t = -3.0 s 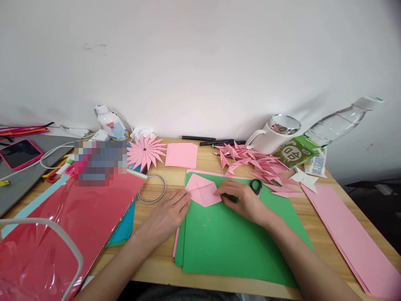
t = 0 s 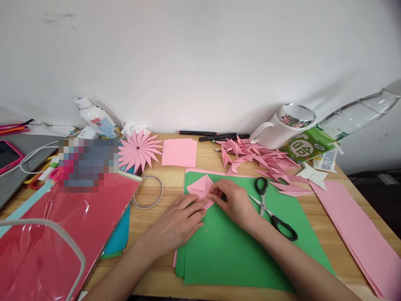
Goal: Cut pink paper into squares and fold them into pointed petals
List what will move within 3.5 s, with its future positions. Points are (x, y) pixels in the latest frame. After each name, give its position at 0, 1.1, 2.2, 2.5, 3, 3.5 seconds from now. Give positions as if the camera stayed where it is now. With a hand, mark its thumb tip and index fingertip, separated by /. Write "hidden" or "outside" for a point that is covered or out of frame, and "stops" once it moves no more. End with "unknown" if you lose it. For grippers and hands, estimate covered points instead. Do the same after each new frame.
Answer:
partly folded pink paper square: (202, 191) (205, 191) (206, 192) (205, 194) (204, 203) (203, 202)
left hand: (203, 223)/(207, 215) (208, 226)/(207, 214) (207, 226)/(208, 213) (206, 224)/(209, 217) (196, 218)/(201, 211) (196, 221)/(200, 214)
right hand: (211, 194)/(212, 195) (224, 192)/(224, 195) (225, 191)/(227, 192) (218, 199)/(215, 190) (215, 213)/(208, 214) (213, 222)/(209, 219)

